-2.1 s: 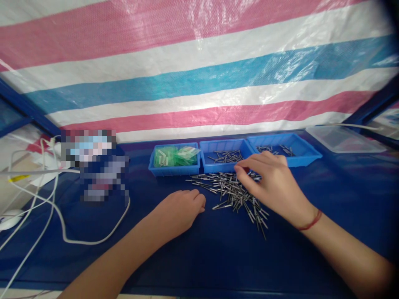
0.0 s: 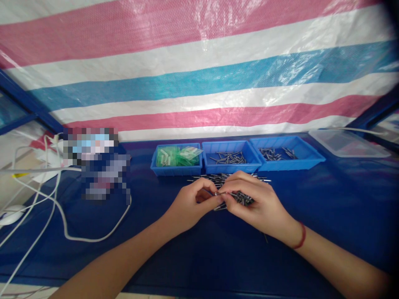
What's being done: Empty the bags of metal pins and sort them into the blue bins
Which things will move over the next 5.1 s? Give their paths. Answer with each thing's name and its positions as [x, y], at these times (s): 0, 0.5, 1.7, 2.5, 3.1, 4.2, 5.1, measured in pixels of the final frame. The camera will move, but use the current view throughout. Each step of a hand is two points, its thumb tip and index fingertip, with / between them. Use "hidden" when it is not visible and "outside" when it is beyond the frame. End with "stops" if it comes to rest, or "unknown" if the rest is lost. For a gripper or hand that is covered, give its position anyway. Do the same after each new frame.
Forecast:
metal pin: [221, 194] [229, 170] hidden hidden hidden hidden hidden
metal pin: hidden hidden [217, 191] [213, 188] [280, 138] hidden hidden
metal pin: hidden hidden hidden hidden hidden [232, 169] [225, 175]
left hand: [225, 200]/[216, 197] [218, 195]/[213, 190] [214, 193]/[212, 194] [216, 191]/[213, 191] [189, 194]/[179, 188] [231, 172]/[229, 172] [228, 178]/[225, 178]
right hand: [226, 195]/[221, 196] [240, 175]/[233, 173] [227, 188]/[226, 185] [224, 189]/[222, 192] [285, 142]/[284, 147] [240, 170]/[236, 170] [240, 179]/[236, 182]

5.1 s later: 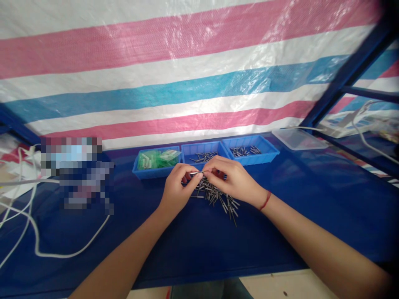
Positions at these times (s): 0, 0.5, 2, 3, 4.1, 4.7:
metal pin: [197, 173] [238, 138] hidden hidden hidden hidden
metal pin: hidden hidden [199, 178] [198, 173] [236, 148] hidden
left hand: [200, 175]/[198, 176] [195, 189]/[196, 181] [197, 181]/[198, 184] [196, 175]/[198, 173] [193, 196]/[191, 190] [191, 182]/[191, 186]
right hand: [208, 175]/[205, 178] [243, 145]/[242, 147] [203, 183]/[200, 184] [200, 179]/[198, 183] [239, 147]/[241, 151] [202, 180]/[201, 178]

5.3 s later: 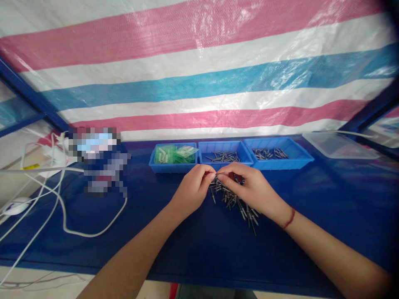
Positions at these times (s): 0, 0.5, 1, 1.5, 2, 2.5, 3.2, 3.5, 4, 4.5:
metal pin: [216, 174] [218, 175] [214, 173] [286, 144] hidden hidden hidden hidden hidden hidden
metal pin: hidden hidden hidden hidden [213, 177] [220, 177] [222, 172] [230, 162] [269, 141] hidden
left hand: [214, 175]/[215, 177] [222, 181]/[221, 181] [219, 177]/[216, 173] [213, 194]/[217, 192] [210, 177]/[213, 182] [219, 176]/[219, 176] [216, 176]/[216, 174] [218, 179]/[217, 176] [216, 186]/[216, 181] [214, 182]/[213, 185]
right hand: [220, 177]/[218, 179] [222, 176]/[219, 177] [226, 175]/[221, 178] [286, 144]/[290, 151] [224, 180]/[221, 177] [220, 182]/[221, 187] [225, 175]/[223, 175] [237, 162]/[236, 166] [271, 142]/[270, 144] [223, 181]/[218, 178]

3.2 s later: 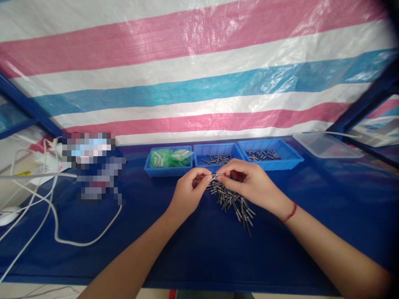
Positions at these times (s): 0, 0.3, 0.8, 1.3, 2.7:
metal pin: [216, 175] [224, 165] [261, 143] hidden hidden
metal pin: hidden hidden hidden [209, 183] [233, 157]
left hand: [211, 179]/[211, 177] [213, 182]/[212, 179] [212, 189]/[211, 184] [209, 185]/[208, 188] [208, 179]/[210, 179]
right hand: [219, 178]/[217, 178] [230, 165]/[230, 169] [263, 144]/[262, 146] [218, 184]/[213, 181] [242, 156]/[241, 161]

